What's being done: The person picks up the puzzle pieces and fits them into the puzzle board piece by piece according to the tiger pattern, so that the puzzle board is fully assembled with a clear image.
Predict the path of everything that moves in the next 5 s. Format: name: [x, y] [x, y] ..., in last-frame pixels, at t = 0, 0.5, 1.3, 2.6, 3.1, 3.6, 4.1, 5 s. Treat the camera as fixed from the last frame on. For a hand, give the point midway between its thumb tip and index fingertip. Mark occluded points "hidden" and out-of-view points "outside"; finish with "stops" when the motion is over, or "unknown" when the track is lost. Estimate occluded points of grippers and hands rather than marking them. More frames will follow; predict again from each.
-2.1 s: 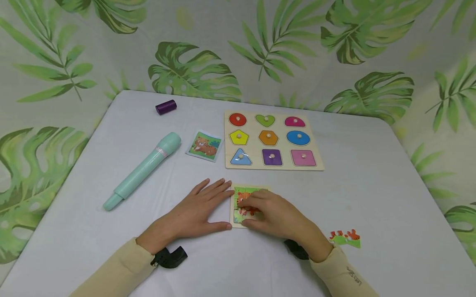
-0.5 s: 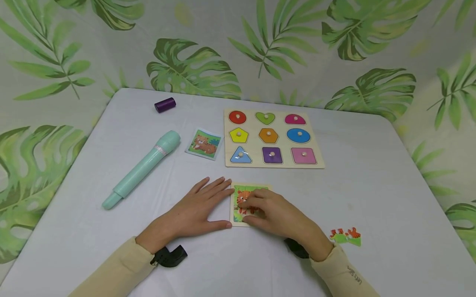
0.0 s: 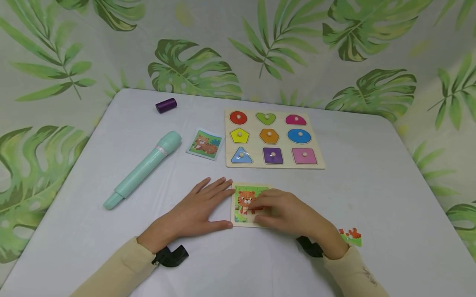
wide green and orange jigsaw piece: [342, 234] [342, 234] [342, 234] [342, 234] [337, 233] [335, 230] [334, 229] [315, 215]
right hand: [254, 214] [279, 214] [313, 218] [342, 235] [343, 233] [343, 230] [342, 231] [324, 217]

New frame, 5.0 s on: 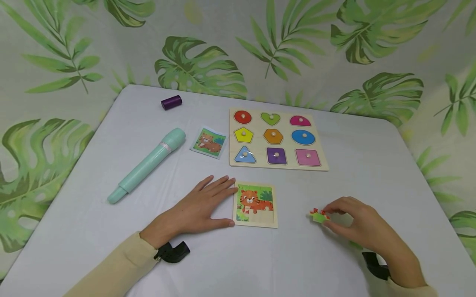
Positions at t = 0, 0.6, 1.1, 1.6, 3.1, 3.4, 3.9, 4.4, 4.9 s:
wide green and orange jigsaw piece: [318, 216] [301, 210] [288, 209] [274, 207] [255, 216] stops
right hand: [326, 219] [309, 212] [295, 210] [282, 208] [262, 218] [261, 219] [260, 217] [267, 215] [287, 215]

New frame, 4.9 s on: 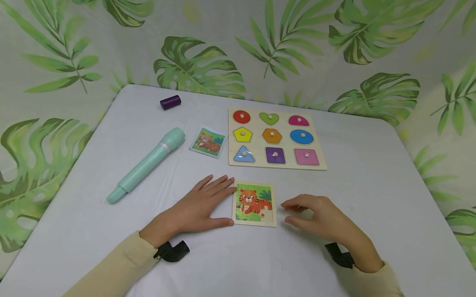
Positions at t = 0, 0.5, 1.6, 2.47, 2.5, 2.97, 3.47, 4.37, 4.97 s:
small orange and green corner jigsaw piece: [355, 237] [355, 237] [355, 237] [356, 235] [356, 235] [355, 233] [352, 230] [340, 218] [320, 206]
right hand: [286, 214] [307, 215] [340, 226] [351, 231] [351, 231] [352, 231] [350, 230] [339, 220] [319, 207]

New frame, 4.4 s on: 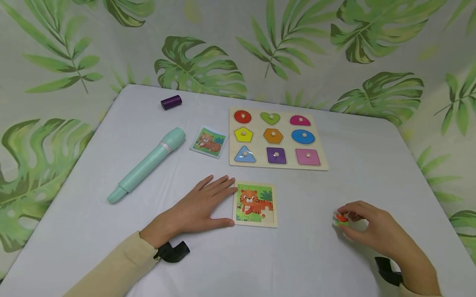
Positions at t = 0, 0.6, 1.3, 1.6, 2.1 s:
small orange and green corner jigsaw piece: [341, 219] [322, 207] [292, 203] [284, 205] hidden
right hand: [341, 221] [320, 208] [294, 207] [285, 208] unknown

